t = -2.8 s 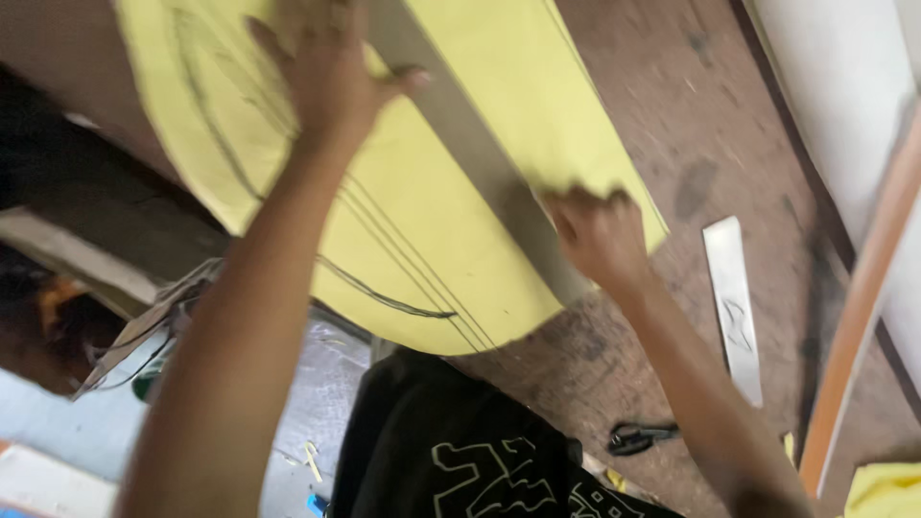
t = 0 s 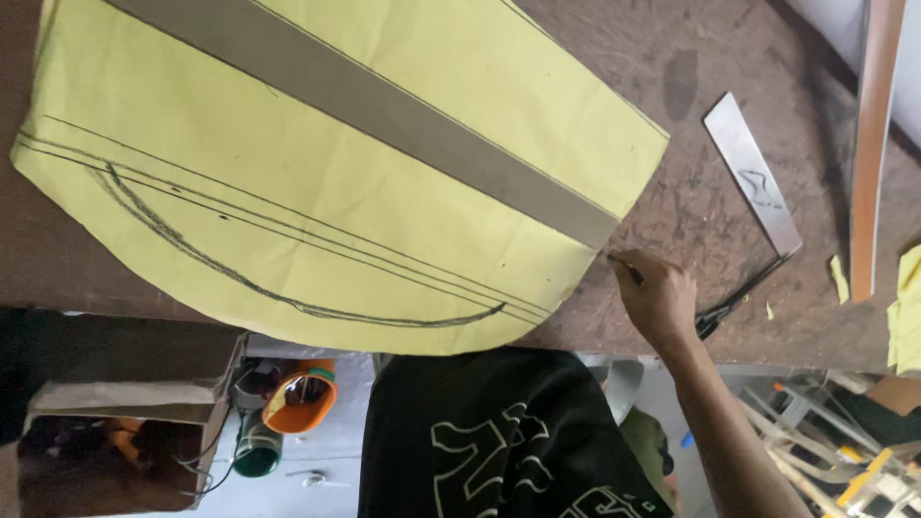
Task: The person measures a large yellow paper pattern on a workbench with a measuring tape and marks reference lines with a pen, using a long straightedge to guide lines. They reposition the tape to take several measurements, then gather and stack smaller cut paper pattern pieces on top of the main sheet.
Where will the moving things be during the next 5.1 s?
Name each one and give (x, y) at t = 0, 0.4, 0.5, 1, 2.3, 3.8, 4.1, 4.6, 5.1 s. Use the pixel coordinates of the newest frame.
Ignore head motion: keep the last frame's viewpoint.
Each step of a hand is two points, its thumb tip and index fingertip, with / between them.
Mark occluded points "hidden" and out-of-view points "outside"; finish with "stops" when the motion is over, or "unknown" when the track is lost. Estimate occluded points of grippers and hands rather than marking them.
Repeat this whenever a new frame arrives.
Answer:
large yellow paper pattern with straight lines and one arc: (331, 165) (331, 165) (331, 165) (331, 165) (331, 165) (373, 203) (410, 220) stops
long grey-brown straightedge: (338, 89) (338, 89) (323, 80) (450, 25) outside outside stops
black marking pen: (626, 268) (645, 215) (617, 193) (666, 65) outside (649, 197) (640, 187) (617, 183) (625, 193)
right hand: (617, 265)/(616, 254) (618, 241)/(619, 215) (579, 235)/(600, 201) (607, 115)/(643, 73) (606, 16)/outside (607, 239)/(634, 185) (595, 233)/(621, 176) (578, 234)/(596, 175) (584, 244)/(605, 184)

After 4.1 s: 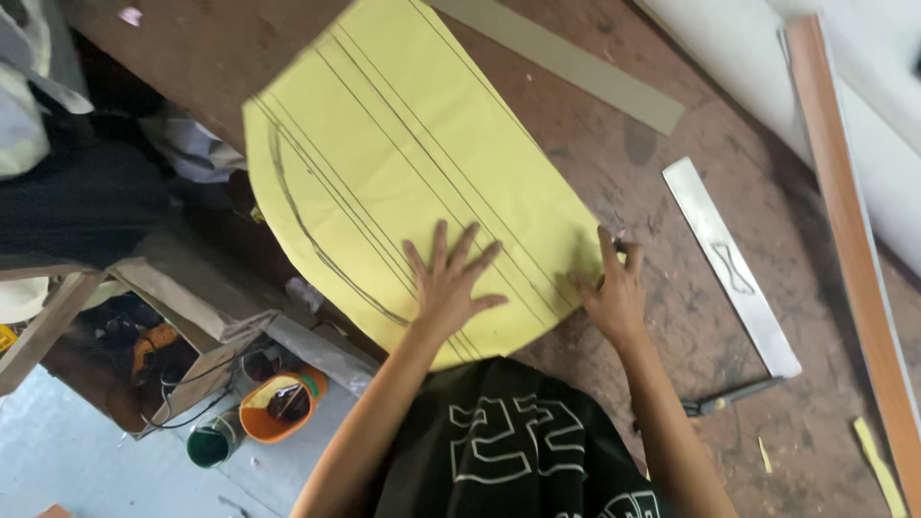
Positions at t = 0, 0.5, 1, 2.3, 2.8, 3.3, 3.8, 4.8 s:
large yellow paper pattern with straight lines and one arc: (417, 187) (419, 191) (416, 184) (396, 206) (431, 197) (434, 192) (422, 195) (422, 195)
black marking pen: (619, 245) (602, 240) (607, 251) (636, 287) (594, 229) (548, 166) stops
left hand: (505, 305)/(496, 245) (467, 198)/(449, 155) (421, 123)/(373, 66) (465, 214)/(431, 167) (491, 229)/(470, 175) (508, 186)/(515, 144) (504, 189)/(511, 151) (505, 186)/(515, 152)
right hand: (571, 277)/(603, 229) (559, 279)/(585, 228) (563, 291)/(590, 236) (611, 296)/(618, 280) (583, 223)/(577, 204) (544, 157)/(540, 145) (539, 159)/(536, 151) (540, 161)/(539, 153)

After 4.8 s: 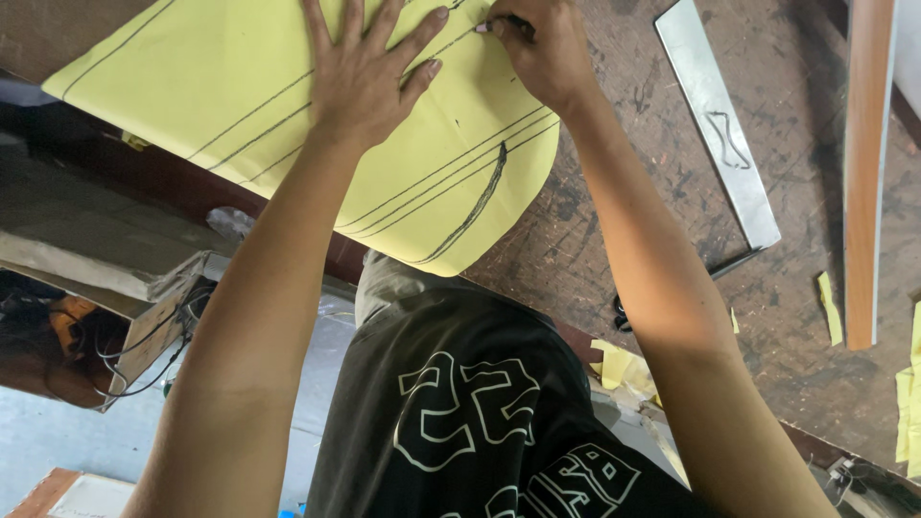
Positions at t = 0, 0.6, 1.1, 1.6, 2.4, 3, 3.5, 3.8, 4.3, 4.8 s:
large yellow paper pattern with straight lines and one arc: (324, 94) (383, 95) (436, 70) (449, 22) (447, 38) (447, 14) (428, 32) (368, 15) (294, 15) outside
black marking pen: (498, 26) (604, 138) hidden hidden (498, 273) (458, 257) hidden hidden hidden hidden
left hand: (440, 59)/(445, 1) (521, 106)/(537, 52) outside outside outside outside outside outside outside outside
right hand: (484, 13)/outside (604, 152)/(595, 140) (530, 206)/(537, 180) (516, 183)/(520, 151) (494, 274)/(506, 249) (445, 251)/(462, 233) (334, 194)/(399, 177) (411, 151)/(463, 107) (391, 156)/(421, 107) (447, 149)/(511, 106)

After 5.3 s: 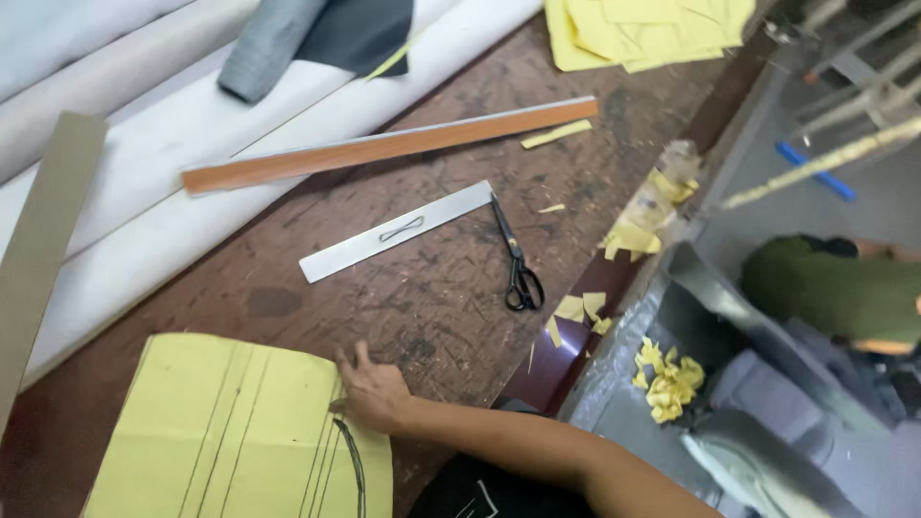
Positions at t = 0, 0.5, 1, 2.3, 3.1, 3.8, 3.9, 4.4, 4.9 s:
black marking pen: hidden hidden (476, 315) (722, 156) hidden hidden hidden hidden hidden
bunch of small yellow paper pattern pieces: (640, 14) (640, 14) (640, 14) (640, 14) outside outside stops
right hand: (333, 415)/(343, 344) (359, 376)/(357, 340) (463, 319)/(460, 317) (712, 155)/(706, 149) outside (638, 7)/(628, 1) (646, 5)/outside outside outside

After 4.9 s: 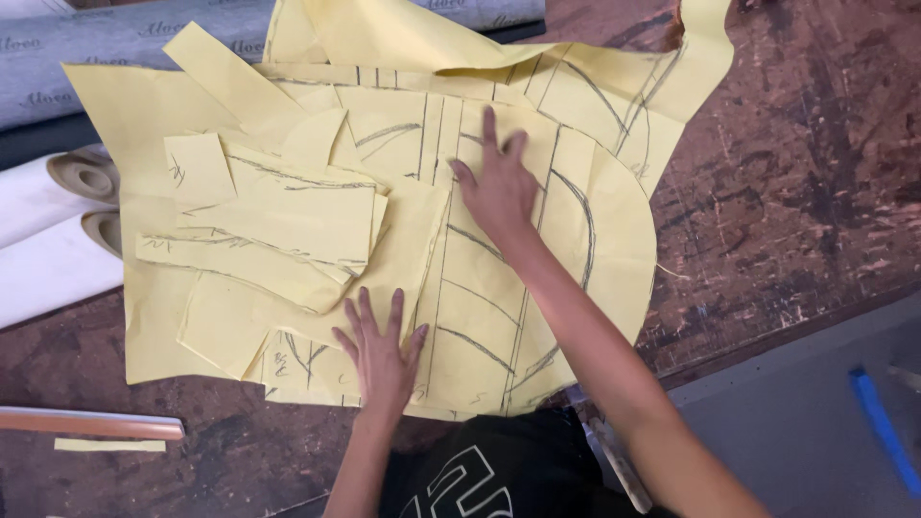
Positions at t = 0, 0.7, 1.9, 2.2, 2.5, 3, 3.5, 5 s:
black marking pen: hidden (528, 229) (528, 230) hidden hidden hidden hidden (439, 302)
left hand: (432, 325)/(405, 284) (506, 147)/(465, 93) (500, 159)/(462, 106) (499, 159)/(460, 105) (499, 158)/(461, 102) (455, 142)/(426, 96) (373, 140)/(353, 82) (373, 441)/(354, 417)
right hand: (450, 165)/(493, 106) (496, 234)/(505, 203) (504, 231)/(511, 208) (571, 171)/(599, 132) (555, 90)/(578, 43) (572, 109)/(585, 74) (546, 172)/(579, 131) (409, 306)/(424, 254)

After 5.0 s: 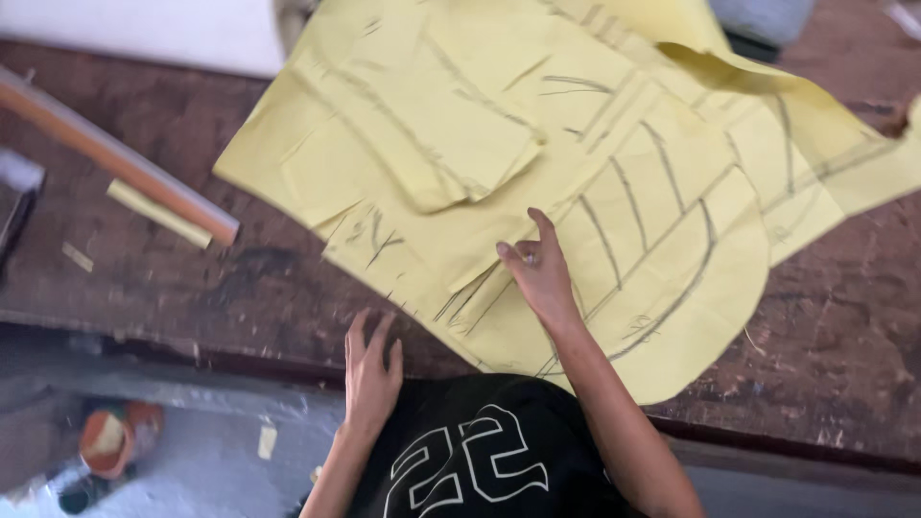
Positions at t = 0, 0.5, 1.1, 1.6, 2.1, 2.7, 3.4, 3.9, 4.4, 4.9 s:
bunch of small yellow paper pattern pieces: (417, 115) (413, 85) (627, 180) (505, 166) (445, 185) (521, 184) (522, 188) (454, 298) (363, 310) (199, 302)
left hand: (399, 348)/(393, 318) (349, 398)/(339, 375) (411, 212)/(349, 180) (440, 244)/(446, 229) (447, 291)/(464, 278) (327, 186)/(273, 171) (508, 334)/(537, 276) (430, 280)/(433, 246) (344, 309)/(337, 272) (221, 328)/(181, 307)
right hand: (502, 245)/(537, 208) (490, 114)/(504, 114) (641, 281)/(652, 284) (525, 268)/(533, 261) (496, 277)/(514, 264) (557, 276)/(582, 260) (556, 289)/(556, 272) (548, 261)/(569, 237) (468, 290)/(472, 257) (210, 264)/(200, 259)

